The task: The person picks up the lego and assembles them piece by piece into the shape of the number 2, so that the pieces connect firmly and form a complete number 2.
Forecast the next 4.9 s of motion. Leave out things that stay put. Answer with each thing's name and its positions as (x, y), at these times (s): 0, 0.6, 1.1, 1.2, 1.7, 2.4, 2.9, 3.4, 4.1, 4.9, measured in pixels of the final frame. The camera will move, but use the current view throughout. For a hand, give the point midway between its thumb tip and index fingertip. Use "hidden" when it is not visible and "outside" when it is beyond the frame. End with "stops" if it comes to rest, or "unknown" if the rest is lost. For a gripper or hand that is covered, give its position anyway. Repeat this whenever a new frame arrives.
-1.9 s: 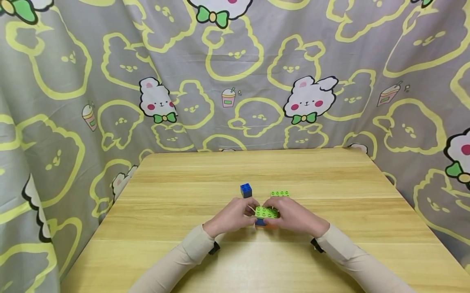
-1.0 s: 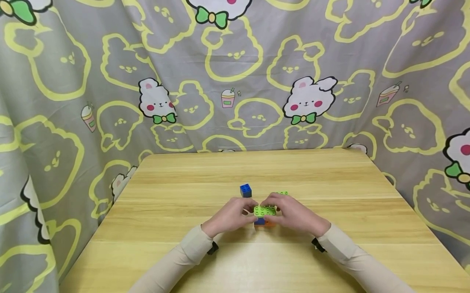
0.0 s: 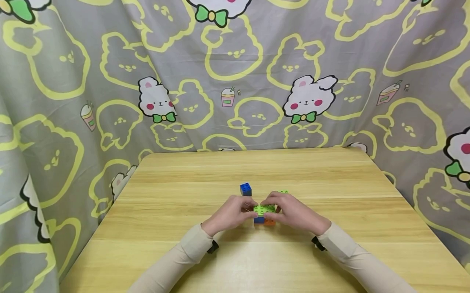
right hand: (262, 213) (262, 213) (262, 213) (262, 212) (262, 213) (262, 213) (261, 212) (266, 201) (261, 183) (249, 186)

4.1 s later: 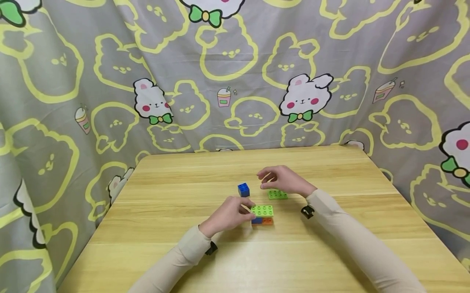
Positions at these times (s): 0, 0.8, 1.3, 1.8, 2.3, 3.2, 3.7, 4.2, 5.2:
blue lego brick: (244, 190) (244, 190) (244, 190) (243, 190) (245, 189) (254, 185) (257, 185) (263, 185) (267, 192)
right hand: (258, 183) (247, 186) (242, 190) (242, 190) (244, 187) (253, 183) (257, 183) (262, 183) (267, 191)

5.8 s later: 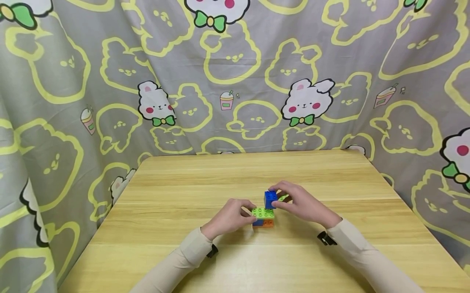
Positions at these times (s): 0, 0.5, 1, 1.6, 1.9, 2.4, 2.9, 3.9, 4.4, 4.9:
left hand: (258, 217) (258, 217) (258, 217) (258, 217) (258, 217) (258, 217) (258, 217) (258, 216) (262, 210) (267, 207)
right hand: (270, 199) (270, 204) (268, 206) (268, 208) stops

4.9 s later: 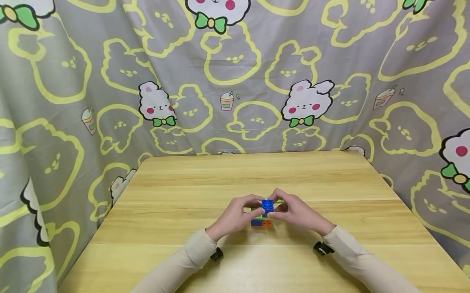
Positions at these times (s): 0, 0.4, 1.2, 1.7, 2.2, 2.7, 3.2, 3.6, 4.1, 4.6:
left hand: (267, 207) (267, 208) (268, 209) (261, 209) (258, 214) stops
right hand: (269, 211) (269, 212) (270, 213) (270, 213) (276, 206) (283, 195) (281, 188) (280, 193) (279, 198) (279, 200)

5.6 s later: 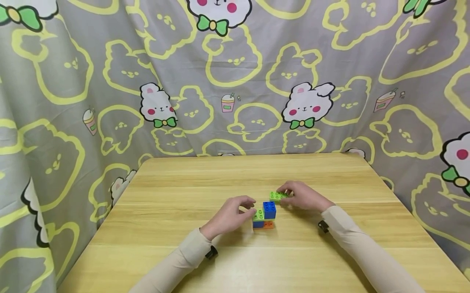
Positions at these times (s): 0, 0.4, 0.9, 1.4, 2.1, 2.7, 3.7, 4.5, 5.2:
green lego plate: (279, 196) (277, 193) (275, 190) (270, 190) (267, 195) (266, 198) (265, 204) stops
left hand: (257, 208) (255, 200) (253, 196) (254, 196) (256, 197) (259, 201) (258, 207) (257, 206) (257, 210)
right hand: (280, 198) (278, 195) (275, 192) (271, 193) (267, 199) (267, 203) stops

